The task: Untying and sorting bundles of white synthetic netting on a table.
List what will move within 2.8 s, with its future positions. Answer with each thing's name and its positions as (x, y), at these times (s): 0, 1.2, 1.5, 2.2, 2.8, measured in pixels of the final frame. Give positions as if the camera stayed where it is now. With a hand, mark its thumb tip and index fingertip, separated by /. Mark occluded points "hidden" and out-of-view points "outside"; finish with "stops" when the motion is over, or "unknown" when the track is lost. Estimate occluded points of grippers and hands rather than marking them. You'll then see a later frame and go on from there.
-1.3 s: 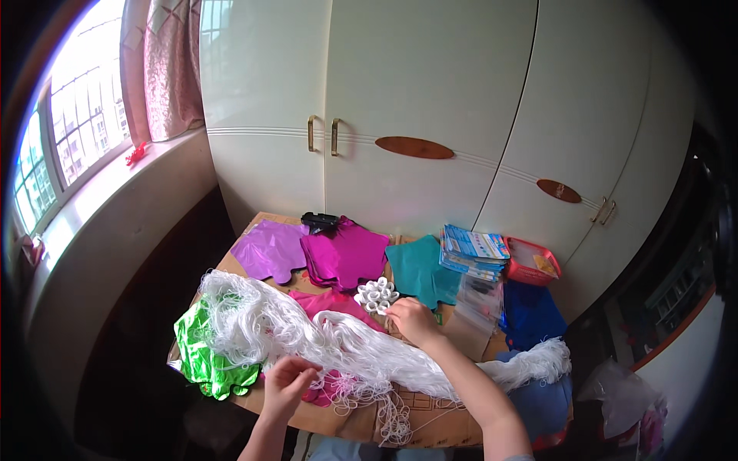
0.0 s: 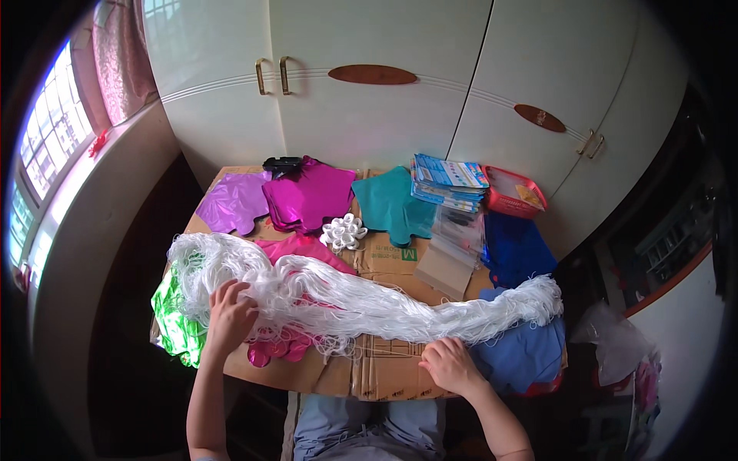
single white string strand: (422, 355) (392, 427) (354, 435) (309, 401) (345, 423)
left hand: (256, 316)/(256, 305) (381, 438)/(389, 424) (340, 448)/(339, 453) (183, 385)/(181, 376) (334, 430)/(341, 420)
right hand: (421, 366)/(427, 359) (403, 436)/(403, 425) (363, 452)/(352, 426) (436, 392)/(443, 392) (354, 437)/(345, 429)

